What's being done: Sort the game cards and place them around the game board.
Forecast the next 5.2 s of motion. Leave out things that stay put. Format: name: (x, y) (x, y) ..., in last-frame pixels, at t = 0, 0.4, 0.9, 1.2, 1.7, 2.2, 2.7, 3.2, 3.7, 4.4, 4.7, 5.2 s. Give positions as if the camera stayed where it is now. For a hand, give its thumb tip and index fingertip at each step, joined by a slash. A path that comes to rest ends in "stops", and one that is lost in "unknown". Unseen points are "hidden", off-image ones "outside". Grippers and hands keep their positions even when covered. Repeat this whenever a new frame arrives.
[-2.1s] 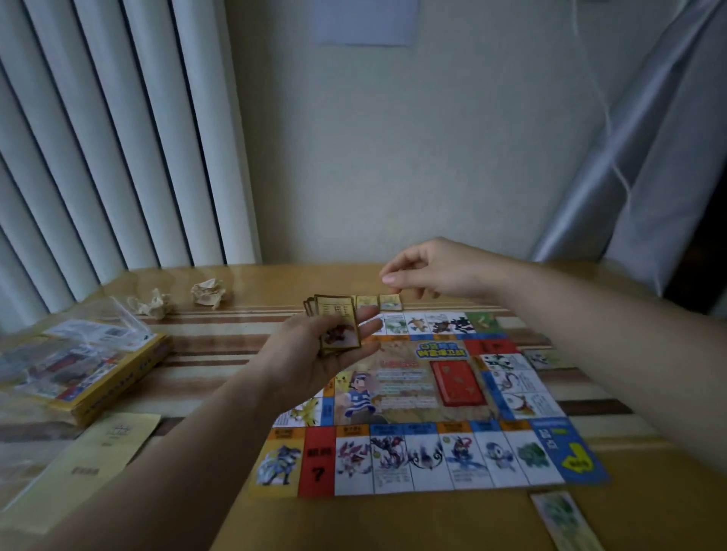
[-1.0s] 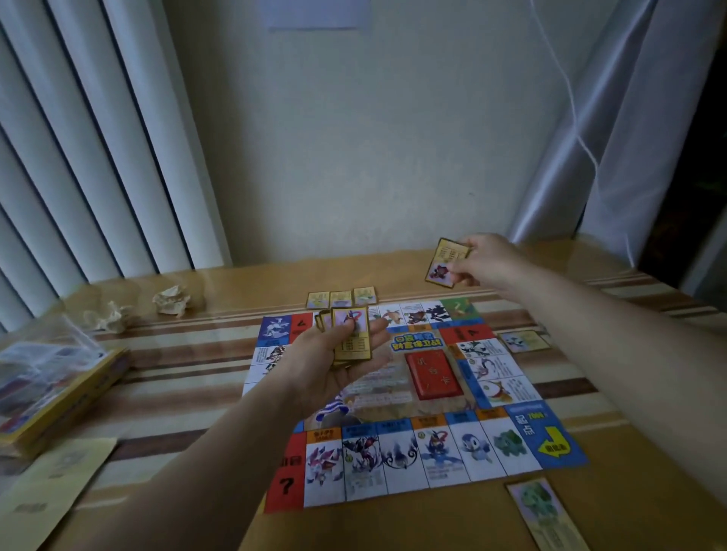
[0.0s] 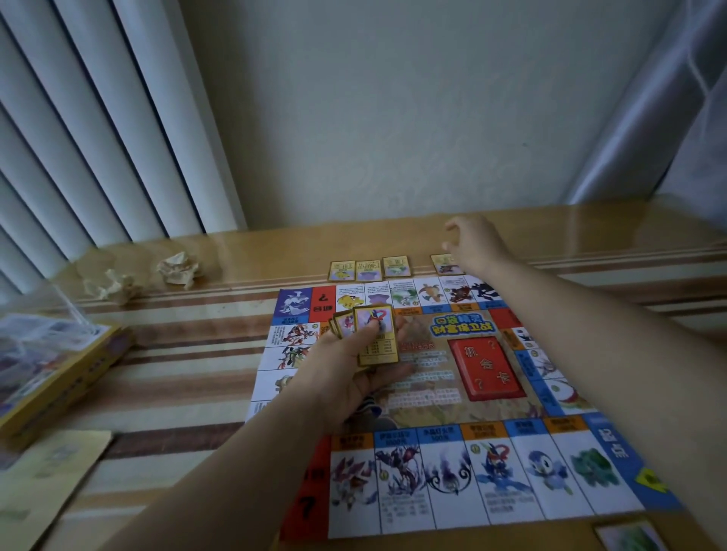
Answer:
stack of yellow game cards: (370, 335) (371, 326) (437, 349) (352, 372) (287, 447) (346, 464) (392, 513) (401, 478) (415, 333) (348, 383) (293, 422) (244, 405)
yellow card with red and blue creature: (376, 334) (401, 329) (515, 323) (524, 351) (518, 526) outside outside stops
yellow card with pink creature: hidden hidden (443, 345) (356, 368) (294, 443) (352, 458) (404, 504) (435, 473) (487, 346) (447, 414) (382, 454) (360, 457)
yellow card with blue creature: hidden hidden hidden hidden hidden hidden hidden hidden (417, 323) (352, 381) (297, 420) (249, 402)
left hand: (382, 323)/(397, 321) (408, 316)/(421, 326) (474, 341)/(499, 348) (375, 375)/(400, 356) (303, 445)/(323, 390) (359, 463)/(376, 409) (381, 448)/(443, 459) (453, 486)/(497, 480) (499, 360)/(501, 361) (402, 404)/(408, 410) (358, 463)/(349, 452) (305, 421)/(303, 422)
right hand: (447, 243)/(447, 225) (397, 300)/(417, 310) (504, 323)/(517, 302) (530, 342)/(497, 308) (517, 504)/(499, 474) outside outside/(530, 545) (441, 489)/(463, 466) (486, 358)/(500, 337) (448, 434)/(461, 421) (393, 464)/(402, 460) (365, 433)/(357, 403)

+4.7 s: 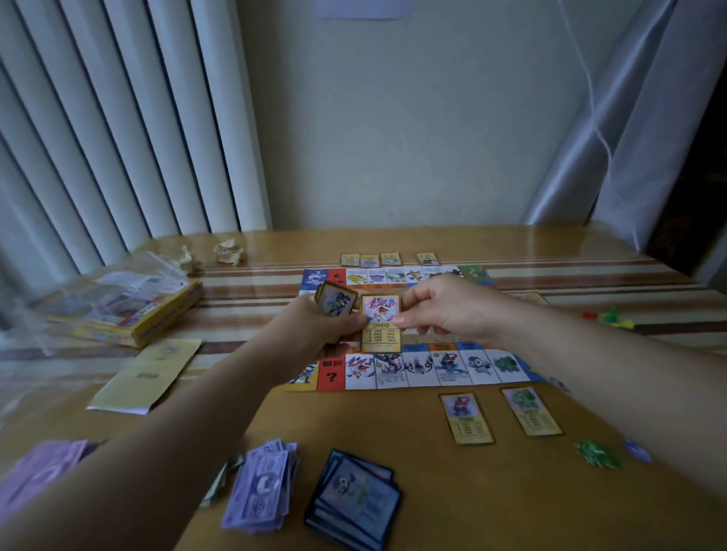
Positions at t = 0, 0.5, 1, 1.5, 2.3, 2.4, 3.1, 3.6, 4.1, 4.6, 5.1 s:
stack of yellow game cards: (335, 302) (311, 291) (282, 331) (306, 350) (356, 298) (361, 304) (356, 313) (376, 278) (400, 320) (368, 313) (299, 303)
yellow card with pink creature: (381, 323) (370, 320) (358, 415) (355, 423) stops
yellow card with blue creature: (337, 301) (314, 289) (283, 331) (310, 349) (372, 302) (380, 312) (389, 310) (429, 250) (531, 285) (508, 277) (479, 238)
yellow card with red and white creature: hidden hidden hidden hidden hidden hidden (359, 312) (378, 277) (403, 319) (369, 312) hidden
left hand: (369, 321)/(363, 322) (343, 299)/(340, 304) (300, 304)/(309, 309) (309, 329)/(340, 327) (389, 301)/(408, 303) (398, 312)/(411, 313) (379, 323)/(388, 316) (390, 281)/(402, 272) (409, 318)/(420, 310) (377, 309)/(387, 302) (303, 299)/(304, 284)
right hand: (386, 322)/(391, 324) (373, 304)/(369, 292) (349, 397)/(361, 386) (352, 368)/(359, 363) (371, 287)/(385, 292) (379, 298)/(392, 303) (423, 274)/(413, 300) (427, 252)/(431, 256) (535, 284)/(526, 276) (513, 286)/(513, 265) (486, 236)/(484, 219)

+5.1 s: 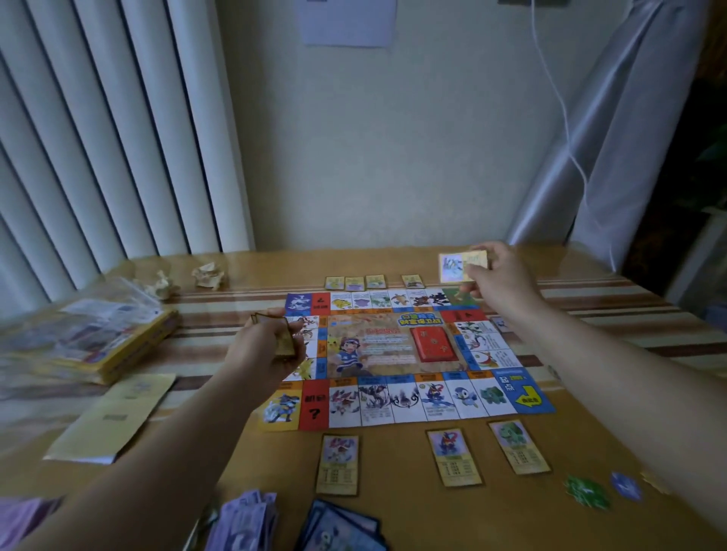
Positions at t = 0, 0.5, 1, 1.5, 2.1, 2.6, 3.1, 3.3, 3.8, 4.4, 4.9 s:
stack of yellow game cards: (281, 336) (285, 320) (237, 314) (247, 333) (260, 368) (215, 382) (218, 391) (216, 392) (213, 398) (217, 396) (219, 393)
yellow card with blue creature: (463, 267) (460, 259) (377, 267) (335, 294) (304, 390) (270, 452) (271, 459) (269, 460) (252, 459) (261, 461) (269, 465)
stack of purple play money: (243, 524) (243, 524) (243, 524) (243, 524) (243, 524) (243, 524) (243, 524) (243, 524) (251, 534) (244, 544) (244, 544)
left hand: (284, 331)/(286, 316) (290, 308)/(298, 291) (242, 284)/(244, 285) (273, 315)/(272, 315) (292, 377)/(296, 365) (242, 392)/(241, 381) (243, 373)/(253, 367) (242, 374)/(252, 367) (240, 380)/(248, 371) (243, 375)/(254, 369) (242, 373)/(253, 366)
right hand: (471, 265)/(467, 248) (470, 265)/(469, 233) (384, 264)/(387, 253) (344, 301)/(342, 281) (299, 386)/(295, 360) (262, 439)/(278, 420) (259, 441)/(282, 421) (256, 440)/(279, 416) (225, 520)/(243, 483) (246, 465)/(248, 447) (272, 482)/(270, 428)

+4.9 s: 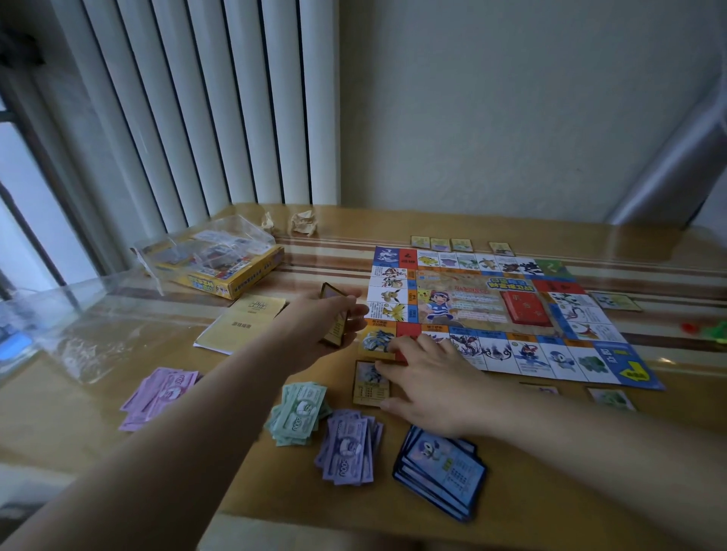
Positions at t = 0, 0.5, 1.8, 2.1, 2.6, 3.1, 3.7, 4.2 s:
stack of yellow game cards: (333, 315) (373, 316) (439, 315) (454, 297) (479, 283) (439, 264) (415, 221) (360, 210)
yellow card with red and white creature: hidden (377, 317) (526, 321) (588, 265) (615, 266) (570, 253) (458, 216) (405, 220)
left hand: (353, 300)/(363, 296) (388, 320)/(415, 303) (459, 301)/(474, 302) (470, 279)/(484, 279) (493, 256)/(506, 263) (467, 244)/(476, 254) (450, 222)/(438, 222) (388, 206)/(386, 209)
right hand: (377, 396)/(371, 354) (426, 279)/(414, 279) (549, 309)/(546, 309) (605, 257)/(599, 242) (617, 247)/(619, 240) (570, 226)/(562, 223) (478, 217)/(482, 205) (418, 193)/(410, 191)

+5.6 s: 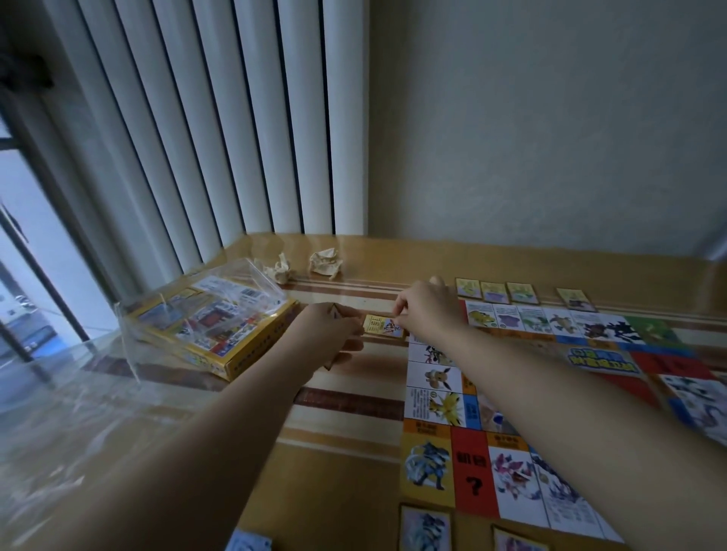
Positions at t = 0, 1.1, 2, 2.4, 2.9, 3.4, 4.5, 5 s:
stack of yellow game cards: (338, 327) (533, 284) (375, 364) (377, 367) (378, 370) stops
left hand: (362, 316)/(365, 317) (487, 276)/(506, 279) (362, 351)/(355, 340) (362, 355)/(353, 340) (458, 433)/(460, 403) outside outside unknown
right hand: (391, 312)/(390, 311) (542, 270)/(531, 260) (450, 371)/(445, 358) (453, 386)/(443, 361) (536, 545)/(533, 521) outside outside outside

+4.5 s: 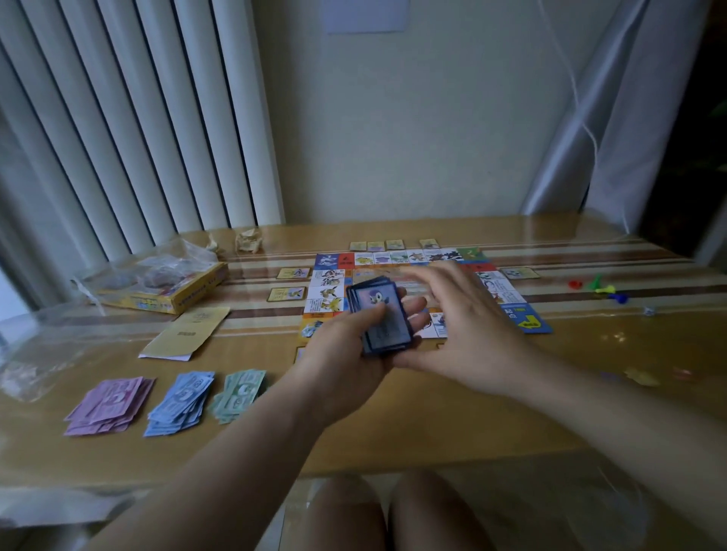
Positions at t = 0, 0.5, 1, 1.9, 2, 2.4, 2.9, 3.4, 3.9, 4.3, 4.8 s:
stack of blue game cards: (379, 316) (392, 352) (399, 354) (423, 319) (424, 318) (465, 387) (472, 391) (489, 389) (485, 387) stops
blue card with penguin: (384, 316) (403, 349) (404, 351) (501, 290) (516, 313) (494, 353) stops
yellow card with green creature: (519, 355) (519, 355) (519, 355) (519, 355) (519, 355) (519, 355) (522, 352) (526, 349) (531, 341) stops
left hand: (388, 305)/(410, 295) (418, 348)/(435, 348) (407, 353)/(436, 348) (443, 305)/(452, 308) (439, 313)/(451, 313) (458, 381)/(484, 352) (464, 383)/(497, 356) (483, 388)/(506, 358) (479, 384)/(505, 354) stops
right hand: (388, 354)/(393, 271) (384, 395)/(376, 287) (393, 388)/(387, 306) (503, 288)/(502, 289) (513, 301)/(508, 295) (486, 339)/(480, 329) (504, 356)/(499, 345) (518, 372)/(513, 340) (507, 371)/(496, 340) stops

